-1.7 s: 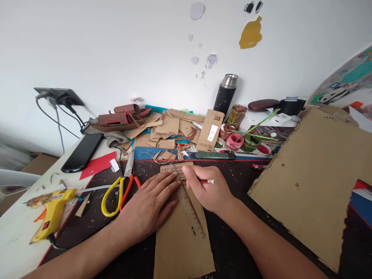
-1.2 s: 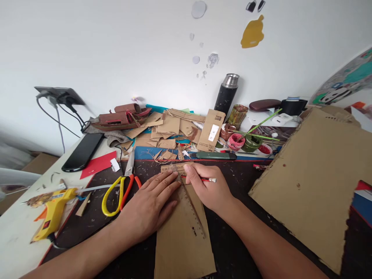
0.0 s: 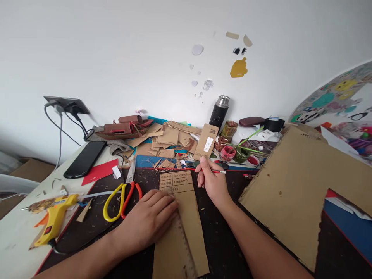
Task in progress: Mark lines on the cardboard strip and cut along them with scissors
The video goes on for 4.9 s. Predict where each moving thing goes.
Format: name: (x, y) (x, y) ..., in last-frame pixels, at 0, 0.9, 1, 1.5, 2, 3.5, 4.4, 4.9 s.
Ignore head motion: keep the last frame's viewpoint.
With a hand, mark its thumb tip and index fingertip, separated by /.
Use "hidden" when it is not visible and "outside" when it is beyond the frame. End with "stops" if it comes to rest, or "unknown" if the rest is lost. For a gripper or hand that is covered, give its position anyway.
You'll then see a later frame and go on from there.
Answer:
clear plastic ruler: (182, 235) (175, 240) (170, 236) (168, 235) stops
left hand: (162, 209)/(169, 204) (166, 229)/(172, 225) (165, 226)/(169, 224) (164, 223)/(170, 222) stops

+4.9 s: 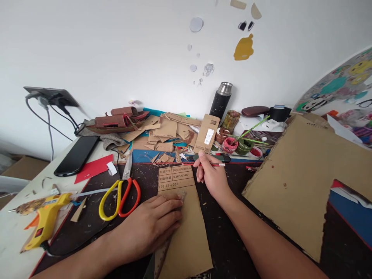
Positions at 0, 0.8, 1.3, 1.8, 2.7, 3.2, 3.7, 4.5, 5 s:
clear plastic ruler: (169, 230) (162, 220) (165, 227) (186, 214) (187, 207) (189, 203) stops
left hand: (166, 219)/(172, 217) (159, 205)/(167, 196) (150, 208)/(175, 201) (177, 202)/(174, 184) (170, 206)/(175, 188) (173, 207)/(176, 182) stops

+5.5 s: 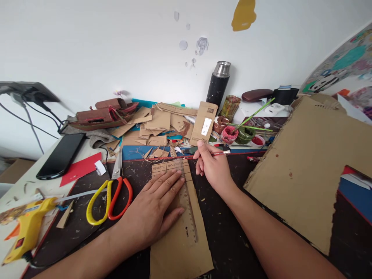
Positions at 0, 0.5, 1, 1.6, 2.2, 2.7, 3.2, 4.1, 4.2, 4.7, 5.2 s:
clear plastic ruler: (188, 200) (188, 200) (188, 200) (187, 200) (187, 200) (187, 200) (187, 200) (187, 200) (187, 200) (188, 220) (183, 232)
red pencil: (207, 154) (205, 156) (203, 157) (202, 159) (203, 162) (199, 171) (197, 173) (200, 170) (204, 167) (205, 156) (206, 156)
left hand: (170, 203)/(174, 178) (169, 204)/(174, 178) (169, 203)/(174, 178) (169, 203)/(174, 178) (169, 203)/(174, 178) (169, 203)/(175, 176) (168, 202)/(174, 178) (170, 202)/(174, 178) (170, 203)/(174, 179) (174, 209)/(174, 199) (175, 224)/(176, 223)
right hand: (185, 137)/(183, 158) (183, 139)/(181, 159) (181, 141)/(180, 159) (180, 143)/(179, 162) (177, 146)/(179, 168) (170, 155)/(185, 177) (168, 157)/(188, 176) (170, 156)/(185, 177) (174, 152)/(183, 174) (183, 140)/(177, 155) (181, 141)/(180, 158)

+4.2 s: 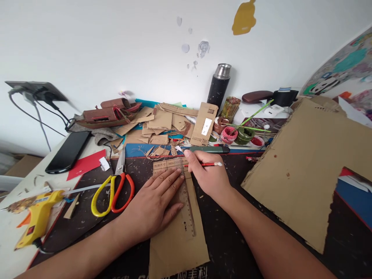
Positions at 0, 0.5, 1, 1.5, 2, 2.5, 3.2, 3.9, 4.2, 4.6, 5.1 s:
clear plastic ruler: (185, 197) (185, 215) (181, 227) (181, 227) (181, 227) (181, 227) (161, 210) (164, 199) (164, 197) stops
red pencil: (202, 165) (204, 155) (204, 154) (204, 155) (203, 156) (204, 156) (202, 157) stops
left hand: (169, 199)/(173, 177) (172, 205)/(173, 195) (173, 219)/(174, 218) (173, 217)/(173, 217) (172, 216)/(173, 217) (170, 218)/(178, 213) (152, 195)/(164, 181) (153, 188)/(164, 173) (153, 188)/(164, 172) (152, 186)/(164, 172) (150, 183)/(165, 170)
right hand: (174, 150)/(182, 171) (183, 139)/(177, 154) (180, 140)/(179, 157) (179, 140)/(179, 157) (178, 141)/(178, 158) (182, 140)/(178, 157) (180, 140)/(177, 158) stops

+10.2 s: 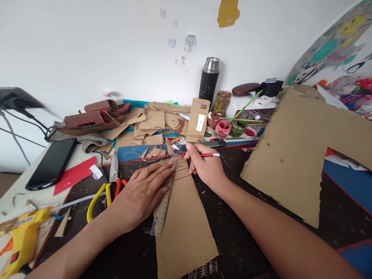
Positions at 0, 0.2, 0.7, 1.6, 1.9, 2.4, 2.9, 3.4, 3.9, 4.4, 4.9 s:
clear plastic ruler: (164, 195) (164, 194) (164, 195) (165, 194) (165, 193) (165, 193) (165, 194) (165, 195) (165, 195) (165, 194) (178, 221)
red pencil: (198, 156) (198, 155) (197, 157) (193, 173) (194, 170) (197, 162) (200, 155) (199, 155) (198, 156) (198, 157) (206, 152)
left hand: (154, 186)/(165, 166) (153, 185)/(165, 167) (153, 185)/(164, 168) (154, 185)/(164, 167) (154, 186)/(164, 166) (154, 185)/(164, 168) (154, 186)/(164, 167) (154, 186)/(164, 168) (154, 185)/(165, 168) (154, 185)/(163, 168) (165, 207)/(168, 193)
right hand: (173, 141)/(174, 158) (173, 141)/(174, 158) (172, 144)/(173, 160) (163, 160)/(174, 177) (163, 159)/(171, 177) (167, 150)/(171, 170) (173, 142)/(175, 160) (173, 143)/(174, 159) (172, 143)/(173, 160) (172, 144)/(174, 161) (181, 138)/(179, 155)

